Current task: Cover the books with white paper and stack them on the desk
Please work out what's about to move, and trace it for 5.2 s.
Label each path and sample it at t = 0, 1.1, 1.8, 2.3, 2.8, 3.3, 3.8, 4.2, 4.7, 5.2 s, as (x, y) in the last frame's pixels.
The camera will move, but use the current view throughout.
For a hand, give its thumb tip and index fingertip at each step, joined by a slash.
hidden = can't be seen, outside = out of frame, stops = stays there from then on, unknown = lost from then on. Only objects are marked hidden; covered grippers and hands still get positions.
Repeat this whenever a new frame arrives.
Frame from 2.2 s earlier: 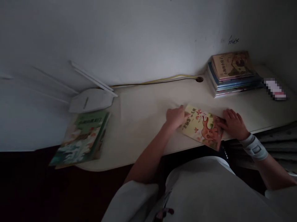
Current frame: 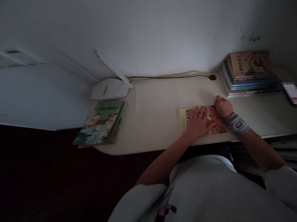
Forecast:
left hand: (213, 124)/(208, 109) (182, 112)/(179, 109) (183, 111)/(184, 108) (184, 109)/(182, 110) (203, 116)/(203, 108) (204, 120)/(206, 110) (191, 115)/(190, 109) (187, 109)/(186, 111) (187, 107)/(185, 111) (183, 105)/(182, 107)
right hand: (215, 102)/(216, 101) (217, 108)/(219, 99) (221, 105)/(220, 104) (217, 103)/(219, 109) (216, 106)/(218, 110) (194, 121)/(196, 109) (209, 117)/(210, 107) (209, 117)/(209, 107) (208, 117)/(209, 107) (217, 106)/(214, 104)

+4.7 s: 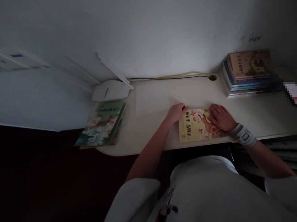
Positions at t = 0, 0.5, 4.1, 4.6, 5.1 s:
yellow picture book: (201, 125) (202, 124) (252, 65) stops
clear plastic book cover sheet: (164, 97) (164, 97) hidden (174, 104) (165, 99)
left hand: (187, 108)/(185, 112) (183, 106)/(182, 108) (171, 112)/(170, 108) (166, 112)/(161, 107) (141, 108)/(144, 110)
right hand: (209, 118)/(210, 108) (217, 106)/(214, 105) (289, 91)/(279, 84) (194, 115)/(194, 106) (190, 115)/(188, 107)

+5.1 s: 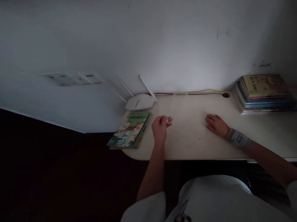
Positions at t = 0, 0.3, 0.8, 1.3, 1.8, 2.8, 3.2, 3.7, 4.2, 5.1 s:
green picture book: (129, 129) (129, 129) (129, 129) (129, 129) (129, 129) (130, 122) (130, 118) (206, 120) (210, 122) (212, 123)
clear plastic book cover sheet: (186, 111) (168, 118) (185, 128) (196, 127) (201, 127) (198, 128) (198, 128) (198, 128) (198, 128) hidden
left hand: (165, 117)/(167, 119) (144, 129)/(141, 127) (187, 134)/(179, 123) (216, 144)/(211, 129) unknown
right hand: (205, 126)/(204, 119) (185, 133)/(184, 121) (198, 143)/(195, 128) (233, 144)/(231, 127) (220, 129)/(223, 117) (242, 133)/(244, 121) (243, 132)/(244, 121) (215, 136)/(211, 119) (214, 136)/(211, 119) (224, 125)/(218, 109)

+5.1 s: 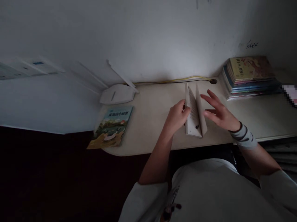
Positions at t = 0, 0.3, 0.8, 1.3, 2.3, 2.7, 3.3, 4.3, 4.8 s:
green picture book: (195, 113) (199, 115) (197, 115) (195, 116) (193, 120) (193, 121) (194, 120) (198, 120) (202, 118)
left hand: (187, 109)/(190, 110) (180, 111)/(184, 108) (201, 128)/(199, 113) (203, 130)/(213, 119) (207, 133)/(215, 126) (206, 134)/(214, 128) (207, 135)/(215, 130) (185, 122)/(179, 112) (185, 121)/(176, 114)
right hand: (206, 113)/(201, 97) (219, 109)/(214, 104) (221, 113)/(217, 108) (219, 124)/(221, 113) (220, 121)/(220, 113) (219, 121)/(221, 112) (218, 121)/(221, 113) (193, 127)/(191, 114) (199, 123)/(198, 111)

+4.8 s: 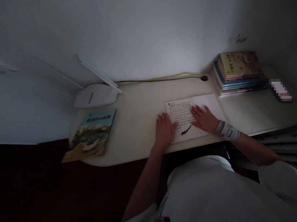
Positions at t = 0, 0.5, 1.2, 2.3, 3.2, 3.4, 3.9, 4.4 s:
green picture book: (194, 118) (197, 118) (199, 118) (199, 118) (199, 118) (199, 117) (206, 116) (204, 117)
clear plastic book cover sheet: (179, 122) (179, 122) (179, 122) (179, 122) (164, 124) (170, 120) (177, 118) (176, 117)
left hand: (177, 122)/(167, 115) (177, 123)/(169, 116) (172, 122)/(170, 117) (217, 130)/(213, 115) (169, 118)/(166, 111) (181, 116)/(182, 107) (190, 120)/(179, 111) (188, 124)/(180, 113)
right hand: (191, 123)/(190, 111) (194, 124)/(194, 111) (194, 125)/(193, 111) (218, 112)/(214, 102) (188, 114)/(187, 99) (190, 115)/(185, 100) (191, 119)/(188, 115) (186, 116)/(183, 112)

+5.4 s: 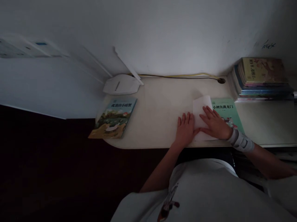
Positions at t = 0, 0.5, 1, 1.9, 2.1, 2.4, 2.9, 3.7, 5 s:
green picture book: (214, 118) (214, 118) (215, 119) (213, 120) (212, 119) (213, 119) (210, 119) (210, 120) (205, 119)
clear plastic book cover sheet: (193, 111) (191, 111) (195, 110) (193, 111) (185, 115) hidden hidden (174, 116) hidden
right hand: (200, 129)/(199, 117) (202, 113)/(201, 102) (201, 115)/(200, 106) (196, 115)/(196, 106) (197, 110)/(198, 101) (203, 103)/(200, 96) (201, 108)/(200, 100) (215, 125)/(214, 113) (203, 118)/(203, 104)

